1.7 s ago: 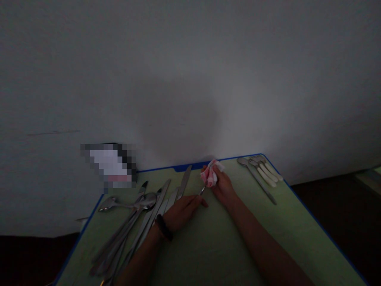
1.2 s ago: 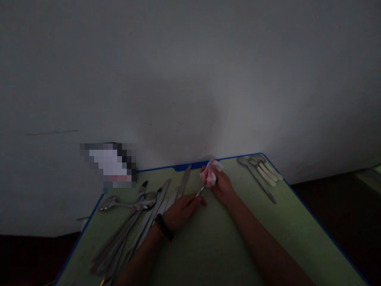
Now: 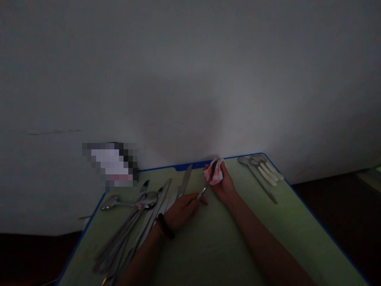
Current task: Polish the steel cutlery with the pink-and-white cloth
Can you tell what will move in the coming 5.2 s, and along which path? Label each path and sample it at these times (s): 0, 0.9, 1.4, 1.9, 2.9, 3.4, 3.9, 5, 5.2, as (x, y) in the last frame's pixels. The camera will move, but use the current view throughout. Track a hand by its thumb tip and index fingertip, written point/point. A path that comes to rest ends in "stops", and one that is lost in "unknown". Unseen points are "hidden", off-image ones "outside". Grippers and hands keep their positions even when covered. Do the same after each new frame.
pink-and-white cloth: (214, 172) (214, 172) (213, 172) (214, 182) (219, 231) (199, 236) (247, 225) (218, 235) (235, 230)
steel spoon: (204, 190) (204, 190) (204, 190) (202, 180) (213, 229) (199, 229) (207, 217) (204, 235) (203, 228)
left hand: (200, 200)/(206, 205) (201, 201)/(206, 205) (200, 201)/(206, 205) (201, 196)/(204, 206) (175, 238)/(179, 218) (173, 231)/(174, 227) (168, 232)/(175, 192) (189, 246)/(187, 232) (178, 238)/(174, 227)

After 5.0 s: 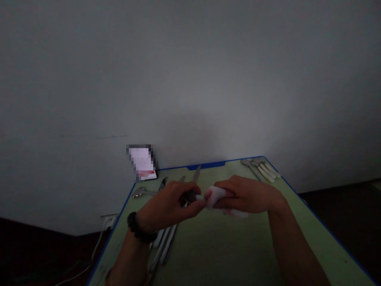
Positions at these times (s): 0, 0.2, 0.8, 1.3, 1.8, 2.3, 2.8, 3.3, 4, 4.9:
pink-and-white cloth: (221, 199) (232, 194) (224, 197) (221, 207) (233, 194) (227, 181) (225, 171) (218, 161) (203, 167) (221, 175)
steel spoon: (212, 199) (211, 194) (210, 198) (214, 203) (204, 193) (195, 171) (171, 167) (187, 188) (187, 186) (195, 182)
left hand: (203, 202)/(201, 199) (196, 198)/(192, 196) (203, 198)/(186, 214) (208, 203)/(194, 214) (191, 195)/(181, 205) (187, 172)/(183, 160) (170, 160)/(177, 168) (195, 174)/(196, 189) (199, 178)/(200, 192) (193, 190)/(193, 197)
right hand: (218, 206)/(219, 204) (228, 201)/(221, 198) (220, 205)/(217, 202) (216, 214)/(220, 216) (229, 199)/(219, 197) (221, 186)/(216, 185) (222, 169)/(214, 166) (221, 153)/(215, 149) (207, 164)/(200, 158) (221, 176)/(213, 172)

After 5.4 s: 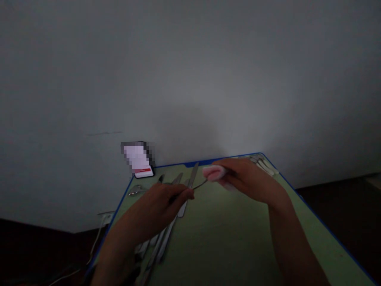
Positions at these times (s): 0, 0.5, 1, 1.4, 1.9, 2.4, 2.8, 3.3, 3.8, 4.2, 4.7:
pink-and-white cloth: (215, 174) (217, 197) (213, 195) (207, 204) (216, 194) (219, 185) (217, 153) (209, 159) (225, 151) (219, 154) (221, 152)
steel spoon: (195, 188) (199, 200) (198, 195) (198, 200) (202, 193) (200, 189) (198, 165) (204, 162) (210, 169) (206, 170) (213, 170)
left hand: (193, 194)/(192, 203) (200, 202)/(195, 210) (196, 198)/(192, 205) (199, 201)/(196, 208) (200, 196)/(201, 200) (192, 192)/(192, 198) (193, 171)/(194, 176) (204, 169)/(205, 179) (209, 175)/(210, 186) (207, 173)/(207, 185) (209, 182)/(213, 190)
right hand: (218, 181)/(207, 176) (218, 200)/(212, 199) (217, 198)/(202, 186) (208, 205)/(205, 205) (217, 193)/(212, 195) (219, 183)/(216, 183) (220, 146)/(215, 152) (216, 150)/(205, 153) (227, 144)/(221, 144) (226, 147)/(213, 153) (226, 144)/(218, 145)

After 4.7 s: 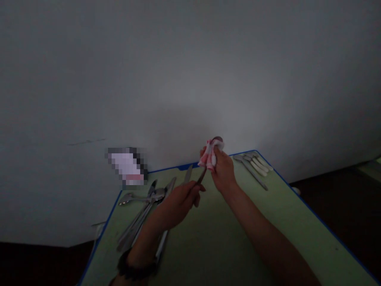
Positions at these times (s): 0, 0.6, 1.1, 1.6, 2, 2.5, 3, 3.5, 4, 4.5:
pink-and-white cloth: (210, 154) (200, 161) (186, 197) (197, 192) (186, 197) (207, 200) stops
steel spoon: (204, 172) (200, 152) (183, 193) (165, 189) (172, 189) (168, 186) (192, 181) (241, 174) (242, 176) (244, 178)
left hand: (200, 186)/(205, 193) (189, 177)/(189, 188) (172, 171)/(176, 184) (131, 168)/(146, 180) (153, 167)/(165, 182) (130, 163)/(141, 174) (166, 167)/(180, 170) (215, 197)/(212, 184) (217, 199)/(214, 186) (217, 199)/(214, 186)
right hand: (215, 145)/(208, 147) (202, 152)/(196, 158) (179, 197)/(184, 199) (195, 194)/(200, 195) (184, 199)/(190, 199) (203, 195)/(200, 189) (203, 181)/(197, 192) (245, 178)/(243, 172) (247, 180)/(250, 181) (253, 182)/(250, 180)

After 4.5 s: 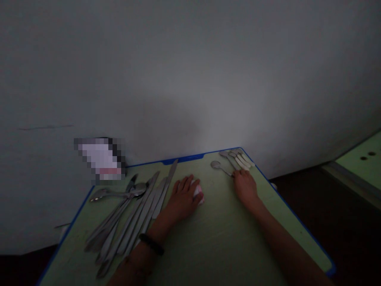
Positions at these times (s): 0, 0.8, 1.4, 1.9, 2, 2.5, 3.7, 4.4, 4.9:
steel spoon: (229, 174) (230, 174) (223, 192) (225, 194) (226, 195) (222, 180) (238, 163) (234, 164) (234, 165)
right hand: (236, 178)/(234, 176) (224, 170)/(221, 168) (210, 189)/(220, 199) (212, 197)/(219, 203) (216, 198)/(219, 200) (222, 184)/(217, 180) (231, 159)/(232, 161) (229, 160)/(230, 161) (228, 161)/(230, 156)

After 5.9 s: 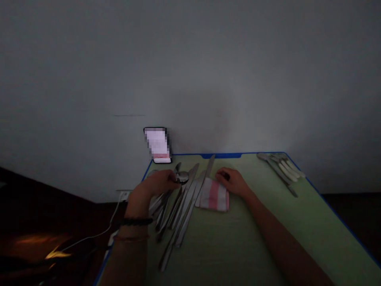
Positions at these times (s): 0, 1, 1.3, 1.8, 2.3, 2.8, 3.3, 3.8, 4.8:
pink-and-white cloth: (213, 195) (213, 195) (213, 195) (217, 202) (257, 165) (262, 157) (229, 178) (230, 164) (247, 155)
steel spoon: (167, 194) (172, 190) (172, 184) (175, 178) (199, 181) (201, 177) (206, 179) (211, 173) (228, 165)
left hand: (177, 186)/(175, 183) (184, 185)/(181, 187) (185, 177)/(182, 181) (191, 171)/(188, 176) (209, 174)/(209, 178) (215, 175)/(210, 179) (212, 179)/(208, 182) (218, 170)/(214, 171) (221, 172)/(217, 183)
right hand: (217, 176)/(217, 176) (217, 180)/(215, 180) (217, 180)/(216, 180) (219, 196)/(222, 190) (268, 156)/(266, 158) (264, 149)/(266, 144) (237, 180)/(233, 180) (233, 173)/(230, 150) (259, 149)/(250, 141)

